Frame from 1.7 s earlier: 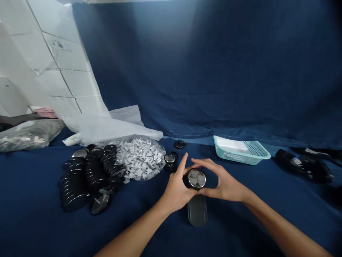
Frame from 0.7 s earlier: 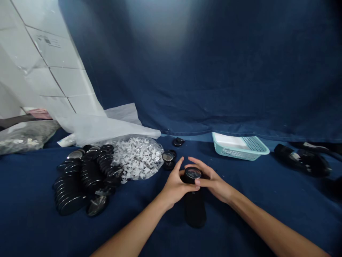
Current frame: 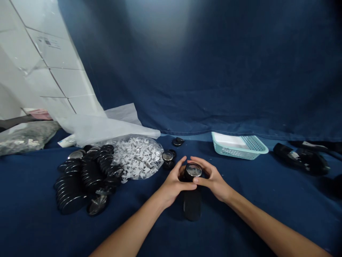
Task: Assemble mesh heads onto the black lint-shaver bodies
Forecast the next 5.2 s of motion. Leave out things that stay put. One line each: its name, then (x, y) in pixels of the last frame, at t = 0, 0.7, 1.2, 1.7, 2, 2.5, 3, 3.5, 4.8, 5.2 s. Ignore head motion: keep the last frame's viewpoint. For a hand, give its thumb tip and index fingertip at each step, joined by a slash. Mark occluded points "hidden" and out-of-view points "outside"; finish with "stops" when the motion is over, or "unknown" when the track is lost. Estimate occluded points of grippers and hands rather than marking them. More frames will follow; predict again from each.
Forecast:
black lint shaver with silver mesh head: (192, 191) (194, 199) (192, 202) (193, 206) (193, 203) (186, 195) (188, 191) (186, 190) (183, 190) (196, 204)
left hand: (197, 186)/(186, 157) (182, 167)/(211, 191) (187, 170)/(208, 192) (190, 171)/(208, 193) (185, 177)/(209, 201) (182, 176)/(190, 183) (181, 173)/(186, 182) (185, 179)/(187, 179) (177, 180)/(197, 186) (179, 179)/(211, 199)
right hand: (194, 181)/(192, 159) (192, 196)/(186, 165) (193, 196)/(187, 177) (192, 197)/(186, 175) (192, 192)/(190, 170) (192, 174)/(192, 170) (193, 170)/(192, 173) (195, 167)/(190, 168) (189, 174)/(188, 164) (196, 205)/(186, 174)

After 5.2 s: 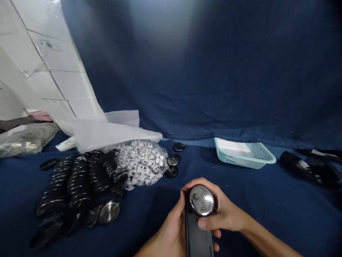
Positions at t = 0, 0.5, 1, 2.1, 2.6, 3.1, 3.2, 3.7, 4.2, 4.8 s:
black lint shaver with silver mesh head: (200, 223) (192, 219) (194, 228) (197, 228) (195, 228) (197, 221) (201, 222) (204, 225) (215, 232) (228, 230)
left hand: (181, 191)/(215, 215) (192, 202)/(184, 180) (203, 220)/(197, 194) (200, 221)/(197, 205) (200, 221)/(196, 204) (200, 224)/(199, 200) (205, 230)/(200, 201) (199, 215)/(194, 194) (218, 229)/(205, 195) (220, 220)/(238, 191)
right hand: (201, 228)/(189, 188) (190, 217)/(182, 185) (206, 225)/(194, 200) unknown

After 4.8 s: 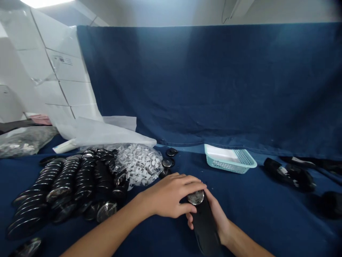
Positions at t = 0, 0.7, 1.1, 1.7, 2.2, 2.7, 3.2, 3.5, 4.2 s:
black lint shaver with silver mesh head: (204, 223) (205, 223) (204, 224) (204, 227) (203, 225) (203, 218) (198, 223) stops
left hand: (196, 212)/(212, 187) (214, 240)/(209, 194) (213, 234)/(211, 199) (212, 231)/(212, 198) (212, 218)/(207, 189) (210, 226)/(211, 182) (194, 216)/(203, 197) (202, 219)/(193, 191) (201, 226)/(199, 195)
right hand: (199, 185)/(190, 208) (196, 187)/(186, 201) (201, 185)/(190, 190) (201, 188)/(193, 190) (203, 189)/(194, 193) (199, 188)/(190, 197) (195, 189)/(186, 200) (193, 188)/(183, 195) (193, 189)/(186, 193)

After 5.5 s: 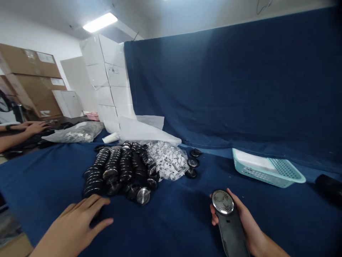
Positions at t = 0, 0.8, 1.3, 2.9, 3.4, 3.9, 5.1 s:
black lint shaver with silver mesh head: (229, 224) (230, 226) (226, 217) (255, 242) (256, 246) (247, 241) (245, 241)
round black-rimmed mesh head: (97, 213) (118, 185) hidden hidden hidden hidden hidden
left hand: (113, 216)/(112, 204) (125, 187)/(124, 177) unknown
right hand: (224, 191)/(209, 199) (224, 192)/(209, 202) (225, 184)/(212, 200) unknown

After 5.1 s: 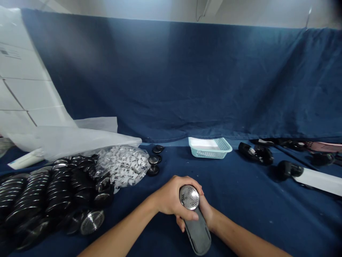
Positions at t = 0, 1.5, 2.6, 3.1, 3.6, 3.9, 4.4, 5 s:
black lint shaver with silver mesh head: (195, 219) (186, 212) (186, 212) (187, 212) (190, 212) (188, 212) (182, 200) (165, 200)
left hand: (198, 225)/(203, 198) (192, 198)/(183, 182) (188, 200)/(185, 184) (186, 200)/(191, 186) (188, 213)/(194, 187) (182, 205)/(189, 189) (181, 193)/(186, 168) (177, 184)/(172, 176)
right hand: (189, 179)/(179, 217) (183, 179)/(171, 197) (183, 179)/(175, 188) (183, 181)/(176, 191) (185, 180)/(173, 200) (184, 180)/(173, 197) (187, 169)/(175, 178) (185, 175)/(182, 178)

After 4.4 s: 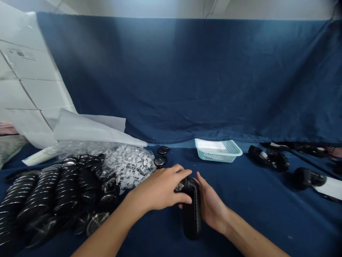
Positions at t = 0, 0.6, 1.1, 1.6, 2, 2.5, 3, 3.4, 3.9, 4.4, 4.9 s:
black lint shaver with silver mesh head: (191, 207) (172, 205) (170, 203) (169, 202) (168, 203) (168, 203) (168, 203) (168, 203) (168, 203) (168, 204) (177, 199)
left hand: (190, 199)/(195, 172) (185, 188)/(179, 180) (178, 190)/(172, 178) (177, 193)/(173, 180) (177, 194)/(173, 180) (177, 195)/(174, 180) (177, 194)/(173, 180) (177, 193)/(173, 179) (177, 193)/(173, 180) (177, 194)/(173, 179) (189, 191)/(184, 175)
right hand: (195, 173)/(182, 182) (193, 179)/(189, 181) (209, 165)/(207, 167) (217, 151)/(216, 152) (218, 157)/(217, 155) (218, 158)/(217, 154) (219, 161)/(217, 154) (219, 162)/(217, 153) (218, 162)/(217, 154) (220, 163)/(215, 155) (189, 176)/(186, 172)

